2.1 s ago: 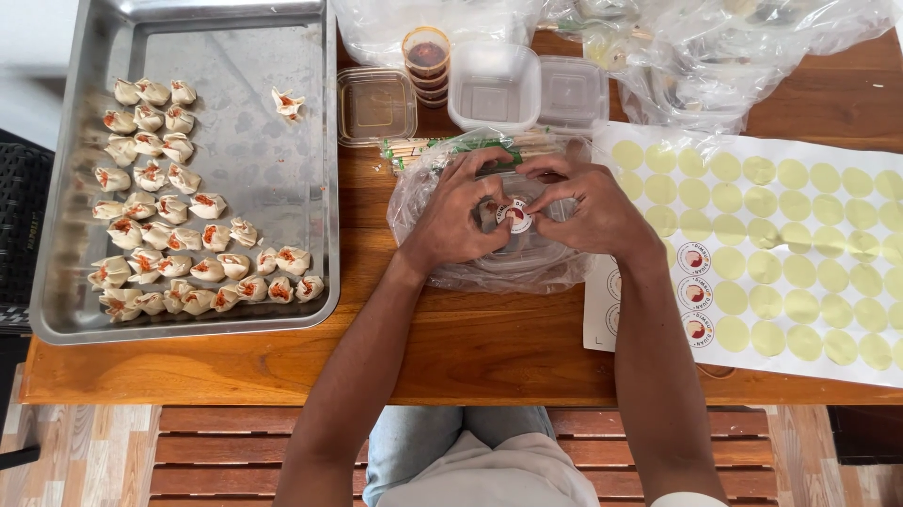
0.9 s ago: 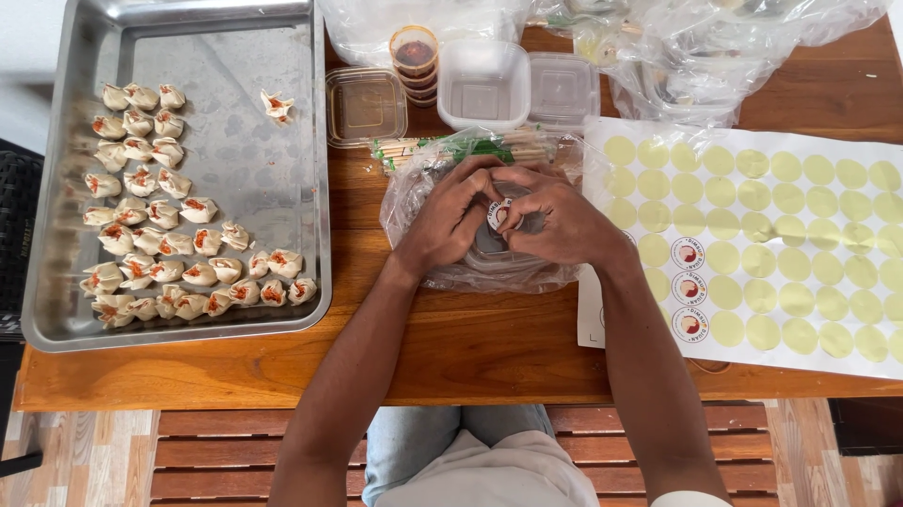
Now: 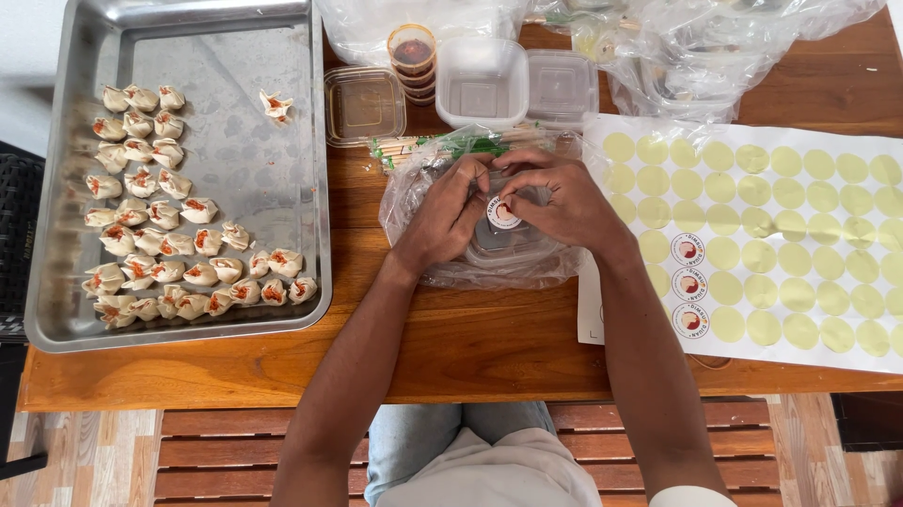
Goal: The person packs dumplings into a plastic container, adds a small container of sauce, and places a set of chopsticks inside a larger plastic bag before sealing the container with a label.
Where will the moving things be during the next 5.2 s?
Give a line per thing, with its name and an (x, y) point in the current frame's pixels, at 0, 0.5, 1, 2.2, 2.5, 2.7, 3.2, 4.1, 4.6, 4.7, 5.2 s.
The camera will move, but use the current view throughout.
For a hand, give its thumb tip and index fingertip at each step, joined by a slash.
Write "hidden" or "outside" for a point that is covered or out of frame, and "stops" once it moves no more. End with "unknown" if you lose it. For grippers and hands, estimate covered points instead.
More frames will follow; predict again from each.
right hand: (509, 199)/(502, 198) (523, 209)/(518, 205) (523, 233)/(510, 229) (497, 207)/(486, 202) (499, 201)/(492, 197) (508, 199)/(502, 198) (527, 208)/(523, 206) (511, 231)/(497, 228) (501, 207)/(494, 203) (507, 200)/(500, 197) (520, 208)/(512, 205)

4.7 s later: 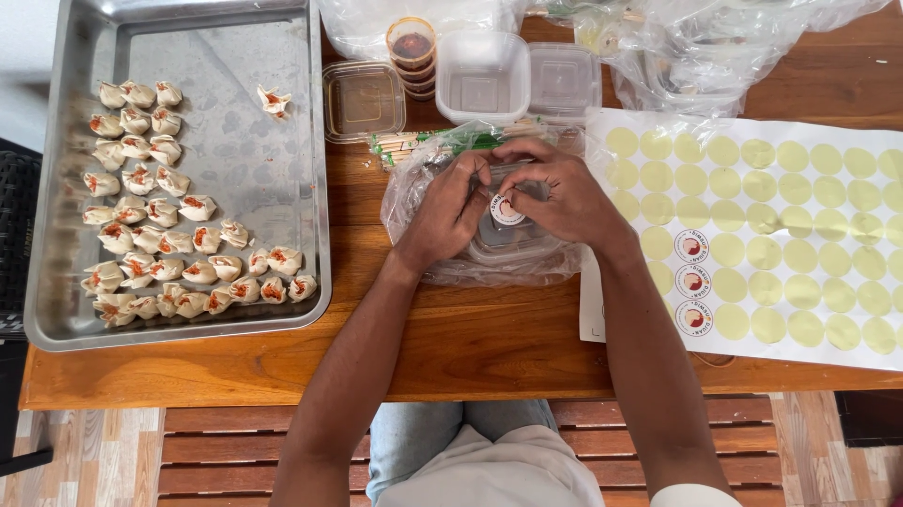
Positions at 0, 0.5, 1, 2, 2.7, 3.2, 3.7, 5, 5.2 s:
round logo sticker: (508, 207) (509, 208) (506, 207) (511, 206) (510, 216) (497, 233) stops
lidded plastic container of dumplings: (509, 218) (509, 218) (509, 218) (509, 218) (507, 220) (499, 238) stops
clear plastic carrier bag: (484, 218) (484, 218) (484, 218) (483, 214) (485, 216) (488, 244) stops
left hand: (486, 186)/(489, 182) (484, 187)/(487, 185) (484, 187)/(487, 186) (471, 171)/(481, 151) (397, 122)/(410, 125) (444, 185)/(433, 186) (442, 176)/(440, 138) (444, 179)/(446, 143) (445, 174)/(448, 146)
right hand: (506, 196)/(499, 193) (520, 204)/(511, 202) (510, 213)/(499, 209) (493, 256)/(490, 199) (493, 274)/(492, 171) (598, 110)/(585, 128) (550, 162)/(550, 141) (521, 174)/(534, 165) (525, 159)/(536, 160)

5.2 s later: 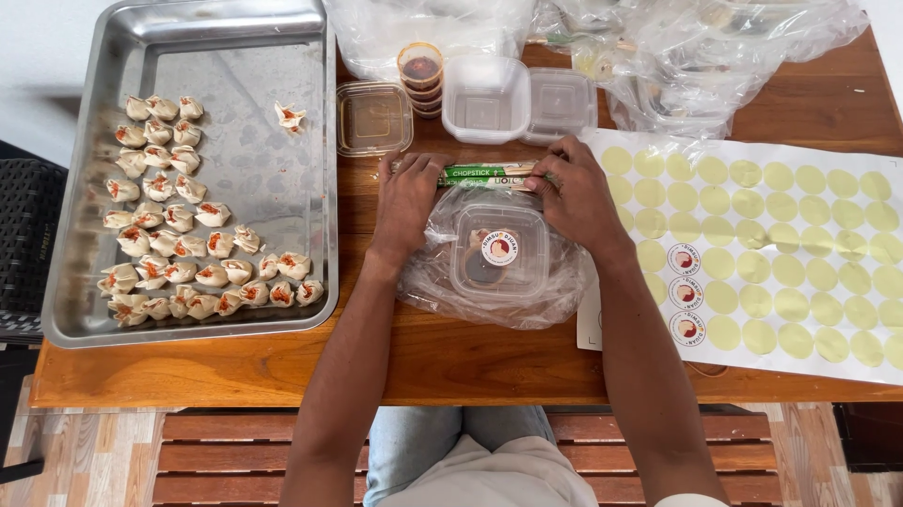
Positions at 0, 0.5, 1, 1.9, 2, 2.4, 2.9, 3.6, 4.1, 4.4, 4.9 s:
clear plastic carrier bag: (491, 259) (491, 259) (491, 259) (491, 259) (491, 259) (483, 255) (478, 250) (475, 241) (473, 237) (474, 238) (478, 232)
wrapped pair of chopsticks: hidden (507, 168) (516, 168) (552, 156) (557, 149) (554, 163) (530, 188) (482, 197) stops
left hand: (449, 191)/(452, 164) (449, 182)/(449, 162) (444, 181)/(450, 164) (450, 181)/(450, 161) (451, 180)/(450, 157) (467, 187)/(450, 160) (422, 156)/(428, 144) (403, 134)/(413, 132) (443, 179)/(434, 136) (432, 195)/(440, 141) (426, 197)/(442, 137)
right hand: (525, 178)/(535, 178) (551, 164)/(558, 170) (557, 171)/(563, 171) (607, 153)/(609, 158) (611, 151)/(612, 156) (620, 149)/(629, 149) (580, 178)/(591, 170) (520, 197)/(508, 191) (542, 200)/(512, 192) (547, 203)/(525, 189) (515, 204)/(515, 181)

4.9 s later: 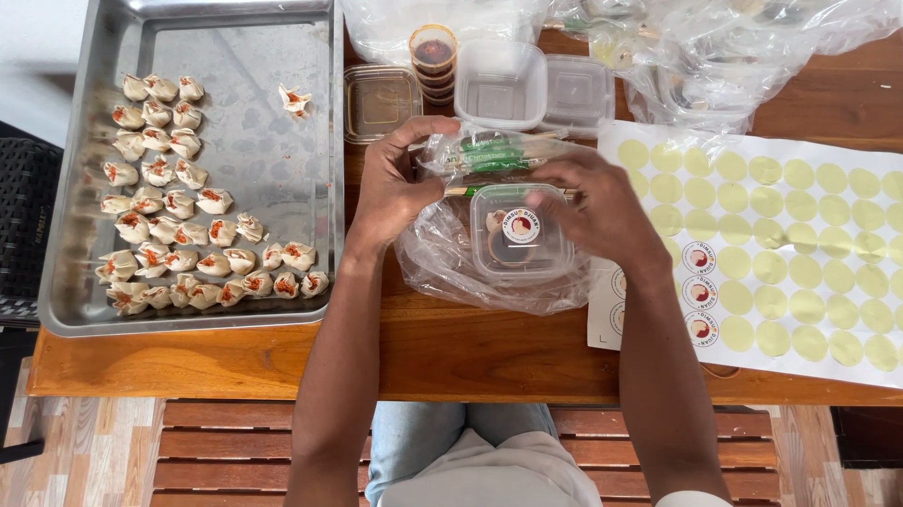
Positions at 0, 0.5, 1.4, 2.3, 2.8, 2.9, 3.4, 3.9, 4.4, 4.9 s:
round logo sticker: (521, 225) (509, 224) (514, 224) (497, 236) (489, 237) (488, 238) (481, 239) (488, 245) stops
lidded plastic container of dumplings: (521, 231) (509, 231) (508, 229) (500, 238) (492, 247) (492, 248) (486, 244) (492, 243) stops
clear plastic carrier bag: (492, 225) (495, 221) (494, 220) (508, 225) (506, 213) (502, 213) (486, 194) (498, 195) (503, 192) (510, 194)
left hand: (439, 188)/(458, 126) (443, 184)/(448, 105) (460, 280)/(461, 270) (474, 144)/(482, 139) (527, 105)/(525, 38) (525, 115)/(538, 71) (488, 304)/(497, 291) (508, 297)/(496, 256) stops
right hand: (531, 197)/(531, 172) (494, 260)/(489, 185) (487, 262)/(485, 188) (476, 267)/(466, 195) (502, 196)/(485, 181) (466, 283)/(476, 198) (507, 218)/(495, 190) (603, 237)/(527, 214) (643, 179)/(613, 177) (672, 99)/(628, 79)

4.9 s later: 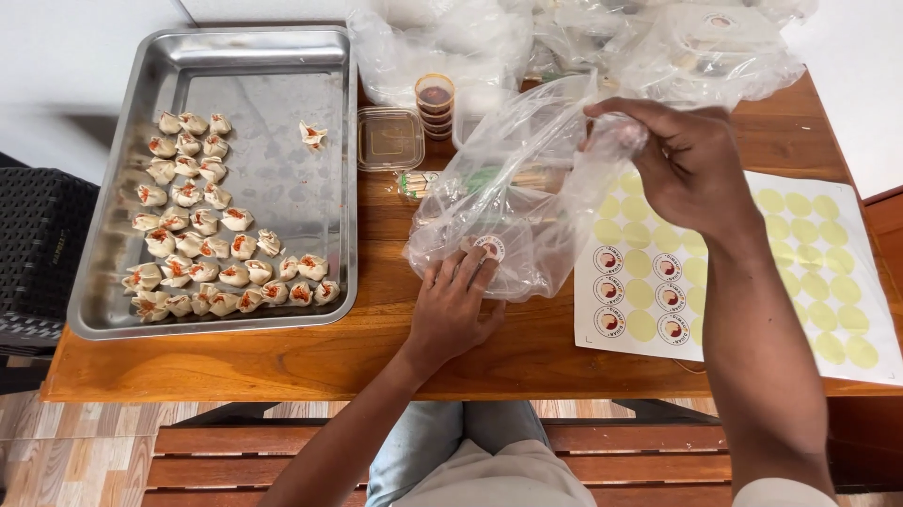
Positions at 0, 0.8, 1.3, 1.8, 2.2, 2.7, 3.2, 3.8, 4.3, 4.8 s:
round logo sticker: (488, 251) (490, 249) (494, 257) (498, 264) (492, 272) stops
lidded plastic container of dumplings: (491, 251) (490, 250) (494, 258) (500, 264) (495, 274) stops
clear plastic carrier bag: (505, 208) (503, 204) (512, 209) (504, 218) (498, 220) (505, 224) (508, 214) (495, 227) (496, 222) (492, 234)
left hand: (503, 296)/(493, 261) (468, 275)/(421, 237) (476, 270)/(432, 244) (481, 257)/(421, 205) (447, 244)/(443, 245) (468, 254)/(457, 260) (464, 253)/(455, 243) (438, 240)/(431, 247) (512, 293)/(512, 235) (490, 317)/(459, 236)
right hand: (632, 125)/(598, 110) (535, 241)/(532, 223) (566, 244)/(542, 207) (541, 249)/(528, 237) (546, 213)/(536, 215) (558, 199)/(551, 211) (496, 287)/(490, 260) (500, 274)/(510, 226) (504, 270)/(514, 231) (520, 258)/(529, 218)

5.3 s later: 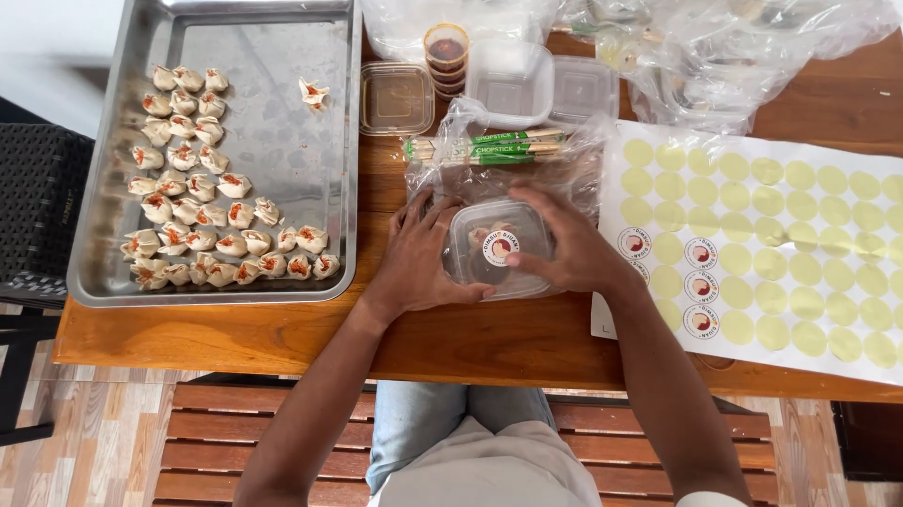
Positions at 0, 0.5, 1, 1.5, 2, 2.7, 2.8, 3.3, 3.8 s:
round logo sticker: (501, 248) (501, 249) (508, 263) (513, 253) (557, 164) (479, 155) (470, 153) (508, 172) (516, 175)
lidded plastic container of dumplings: (501, 249) (501, 251) (508, 259) (512, 247) (551, 165) (479, 151) (471, 149) (508, 162) (513, 166)
clear plastic carrier bag: (501, 208) (506, 214) (515, 238) (510, 242) (527, 170) (456, 155) (450, 154) (480, 165) (481, 169)
wrapped pair of chopsticks: hidden hidden hidden hidden (518, 192) (447, 164) (439, 163) (466, 176) (464, 180)
left hand: (495, 298)/(464, 213) (489, 312)/(467, 219) (492, 321)/(474, 220) (486, 307)/(470, 212) (502, 196)/(489, 151) (472, 161)/(447, 124) (459, 167)/(446, 135) (505, 181)/(476, 134) (520, 197)/(487, 152)
right hand: (507, 268)/(508, 191) (521, 241)/(524, 209) (515, 285)/(540, 226) (511, 280)/(524, 210) (560, 180)/(575, 130) (518, 168)/(523, 143) (532, 156)/(525, 138) (561, 170)/(534, 142) (542, 164)/(532, 149)

